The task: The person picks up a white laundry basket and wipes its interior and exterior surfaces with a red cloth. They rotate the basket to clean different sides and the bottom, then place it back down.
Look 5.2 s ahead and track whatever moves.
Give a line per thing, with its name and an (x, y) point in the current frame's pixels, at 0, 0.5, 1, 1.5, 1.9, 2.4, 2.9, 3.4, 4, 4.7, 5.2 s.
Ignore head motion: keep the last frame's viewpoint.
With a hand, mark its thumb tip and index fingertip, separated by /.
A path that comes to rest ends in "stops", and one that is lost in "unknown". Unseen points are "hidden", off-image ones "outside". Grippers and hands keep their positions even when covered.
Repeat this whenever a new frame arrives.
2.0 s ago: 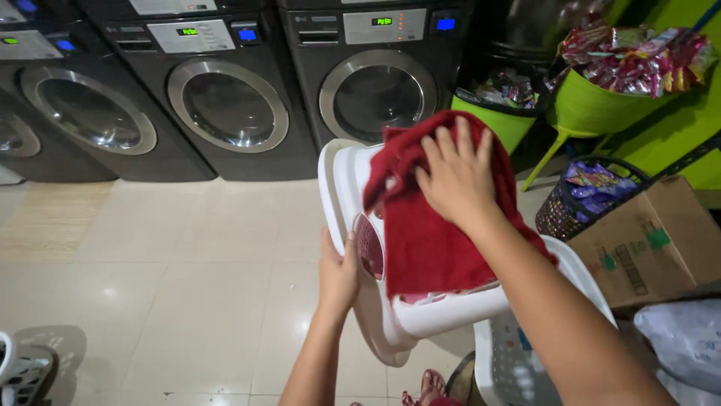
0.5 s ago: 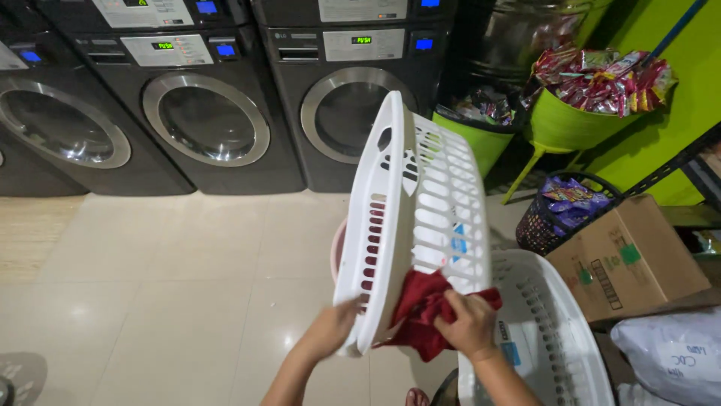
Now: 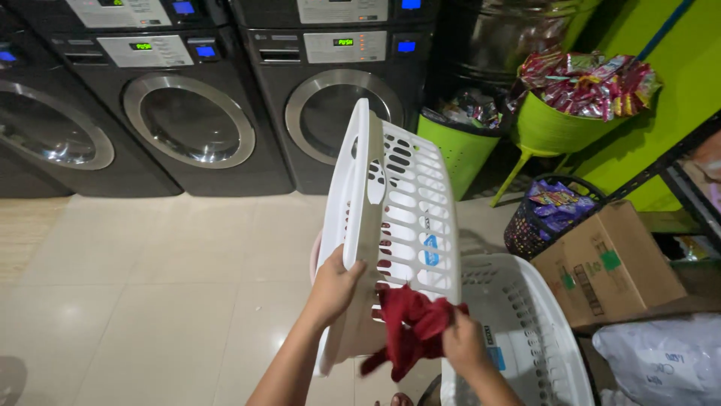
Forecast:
white plastic laundry basket: (389, 231) (384, 237) (379, 224) (379, 211) (387, 222) (387, 221) (413, 214) (425, 224) (394, 269) (343, 296) (329, 302)
red cloth: (412, 325) (456, 258) (427, 242) (436, 277) (407, 235) (403, 245) (422, 282) (428, 287) (399, 287) (381, 301) (379, 296)
left hand: (361, 261)/(363, 252) (352, 246)/(359, 266) (383, 283)/(378, 267) (387, 297)/(386, 288) (330, 288)/(330, 280) (329, 247)/(310, 218) (374, 262)/(356, 245) (393, 247)/(373, 242) (346, 222)/(332, 217) (347, 238)/(338, 211) (300, 258)/(275, 257)
right hand: (443, 315)/(436, 298) (456, 260)/(436, 251) (407, 255)/(418, 220) (438, 266)/(450, 247) (378, 223)/(375, 195) (350, 262)/(351, 215) (419, 297)/(417, 270) (446, 284)/(442, 260) (408, 256)/(403, 237) (393, 281)/(403, 265) (395, 276)/(404, 268)

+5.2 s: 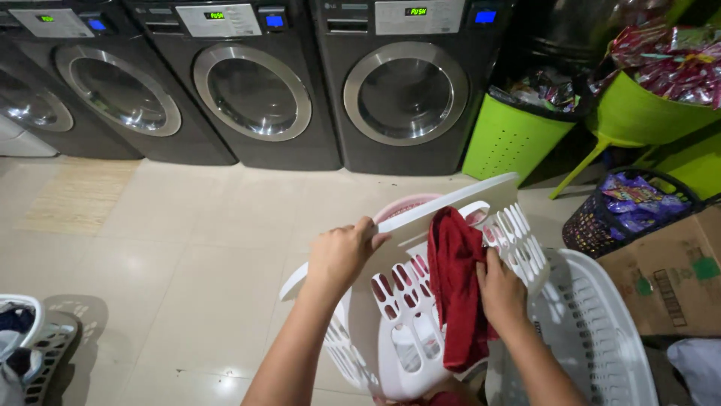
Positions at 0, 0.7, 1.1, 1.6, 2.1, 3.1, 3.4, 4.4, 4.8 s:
white plastic laundry basket: (417, 288) (419, 277) (431, 288) (434, 282) (444, 285) (447, 285) (449, 285) (445, 280) (442, 277)
red cloth: (458, 284) (411, 322) (402, 286) (419, 324) (412, 272) (435, 235) (414, 247) (482, 214) (437, 239)
left hand: (387, 239)/(361, 235) (378, 212)/(365, 213) (387, 220)/(372, 222) (393, 225)/(369, 233) (391, 231)/(372, 237) (391, 232)/(376, 237) (392, 233)/(374, 240) (389, 225)/(369, 235) (386, 228)/(369, 230)
right hand: (478, 265)/(488, 257) (410, 374)/(408, 352) (389, 292)/(374, 271) (427, 365)/(398, 352) (413, 279)/(387, 259) (439, 215)/(444, 188) (416, 267)/(409, 244) (472, 241)/(461, 257) (421, 275)/(419, 263)

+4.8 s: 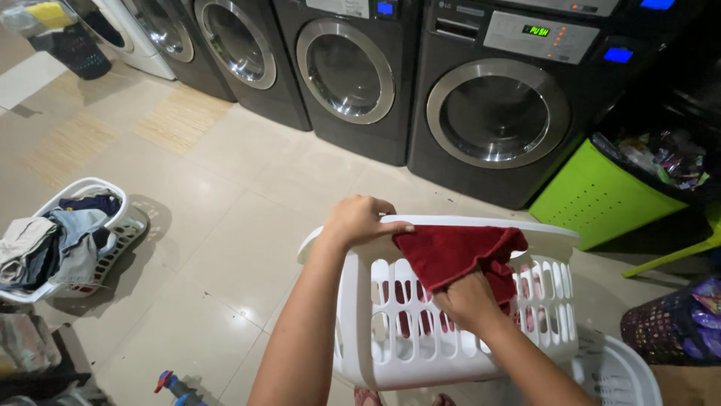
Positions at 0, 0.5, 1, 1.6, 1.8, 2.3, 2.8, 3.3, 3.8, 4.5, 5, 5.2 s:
red cloth: (462, 262) (458, 323) (456, 293) (477, 269) (439, 270) (475, 269) (473, 330) (452, 296) (442, 337) (420, 318) (442, 300) (443, 290)
left hand: (410, 228)/(394, 225) (414, 231)/(399, 227) (414, 231)/(399, 227) (415, 230)/(400, 228) (415, 228)/(399, 228) (413, 218)/(400, 227) (412, 216)/(391, 232) (411, 214)/(391, 230) (409, 214)/(388, 230) (409, 212)/(388, 229) (416, 220)/(395, 227) (415, 232)/(391, 226)
right hand: (431, 291)/(435, 278) (449, 352)/(455, 329) (433, 315)/(439, 297) (426, 283)/(443, 284) (399, 294)/(411, 286) (436, 284)/(463, 297) (463, 353)/(477, 349) (418, 319)/(419, 304) (426, 388)/(419, 370) (393, 380)/(395, 368) (406, 309)/(416, 290) (410, 295)/(426, 291)

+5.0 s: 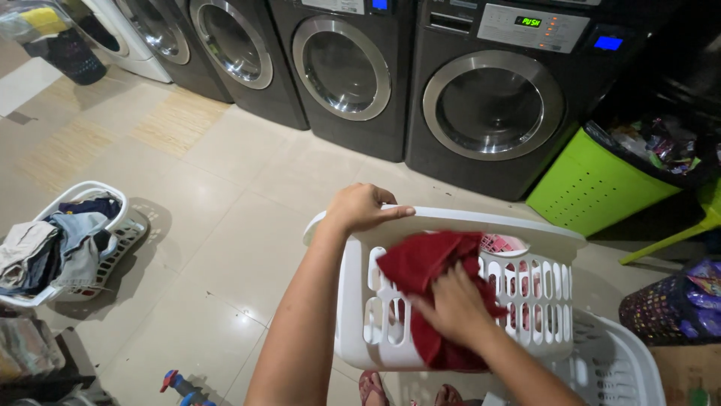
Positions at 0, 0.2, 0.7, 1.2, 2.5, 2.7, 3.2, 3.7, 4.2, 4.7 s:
white plastic laundry basket: (448, 286) (449, 288) (454, 284) (459, 279) (422, 271) (410, 270) (403, 263) (406, 267) (402, 262) (413, 274)
red cloth: (442, 288) (442, 278) (473, 317) (493, 266) (411, 258) (401, 250) (436, 276) (421, 237) (441, 259) (447, 242)
left hand: (414, 209)/(394, 218) (413, 221)/(389, 217) (412, 212)/(387, 215) (406, 211)/(383, 192) (357, 266)/(346, 262) (341, 264)/(334, 262) (335, 247)/(331, 261) (352, 239)/(341, 249) (346, 233)/(337, 243) (365, 235)/(353, 241)
right hand: (407, 298)/(416, 280) (411, 284)/(426, 281) (470, 359)/(463, 338) (482, 272)/(491, 270) (382, 274)/(386, 251) (374, 269)/(369, 248) (465, 316)/(438, 300) (385, 257)/(393, 220) (440, 300)/(431, 276) (413, 263)/(427, 236)

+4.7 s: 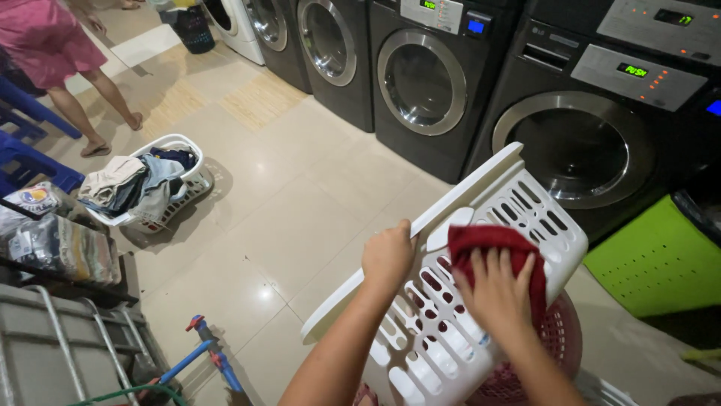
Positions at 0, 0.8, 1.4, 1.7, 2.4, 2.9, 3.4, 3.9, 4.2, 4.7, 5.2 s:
white plastic laundry basket: (453, 284) (476, 294) (534, 297) (509, 282) (493, 289) (488, 285) (464, 273) (454, 262) (461, 266) (480, 266) (500, 265)
red cloth: (496, 265) (521, 258) (529, 222) (510, 239) (517, 280) (513, 252) (495, 219) (439, 249) (450, 234) (517, 203) (486, 232)
left hand: (416, 233)/(403, 236) (452, 261)/(444, 255) (478, 292)/(470, 281) (483, 327)/(473, 317) (425, 262)/(418, 253) (416, 265)/(427, 258) (397, 266)/(411, 259) (371, 247)/(394, 263) (386, 252)/(399, 265) (411, 272)/(428, 273) (406, 269)/(434, 267)
right hand: (455, 274)/(476, 254) (489, 236)/(511, 220) (475, 235)/(472, 217) (461, 273)/(458, 239) (469, 311)/(465, 289) (465, 257)/(462, 248) (440, 217)/(460, 228) (383, 269)/(388, 278) (391, 239)/(406, 245) (470, 171)/(487, 156) (435, 278)/(426, 252)

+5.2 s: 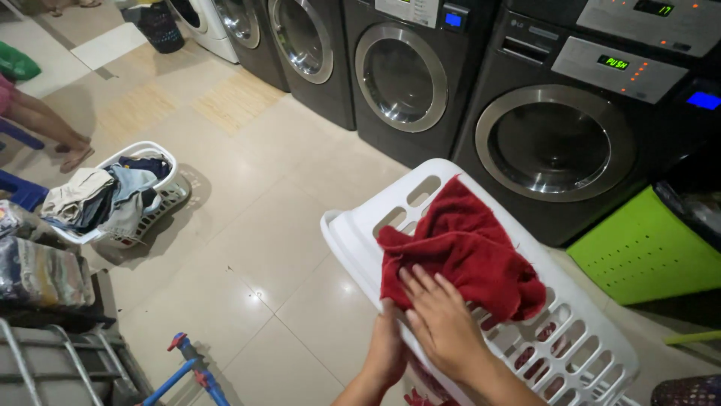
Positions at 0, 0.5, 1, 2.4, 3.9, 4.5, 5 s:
white plastic laundry basket: (479, 288) (475, 294) (472, 247) (569, 308) (467, 384) outside (475, 402)
red cloth: (460, 257) (465, 267) (511, 318) outside outside outside outside
left hand: (380, 298)/(410, 291) (334, 239)/(357, 219) (409, 254)/(437, 238) outside/(511, 362) outside (373, 384)/(368, 359) (368, 385)/(375, 370)
right hand: (408, 311)/(399, 281) (424, 327)/(411, 292) (488, 346)/(488, 340) outside outside outside outside/(522, 405)

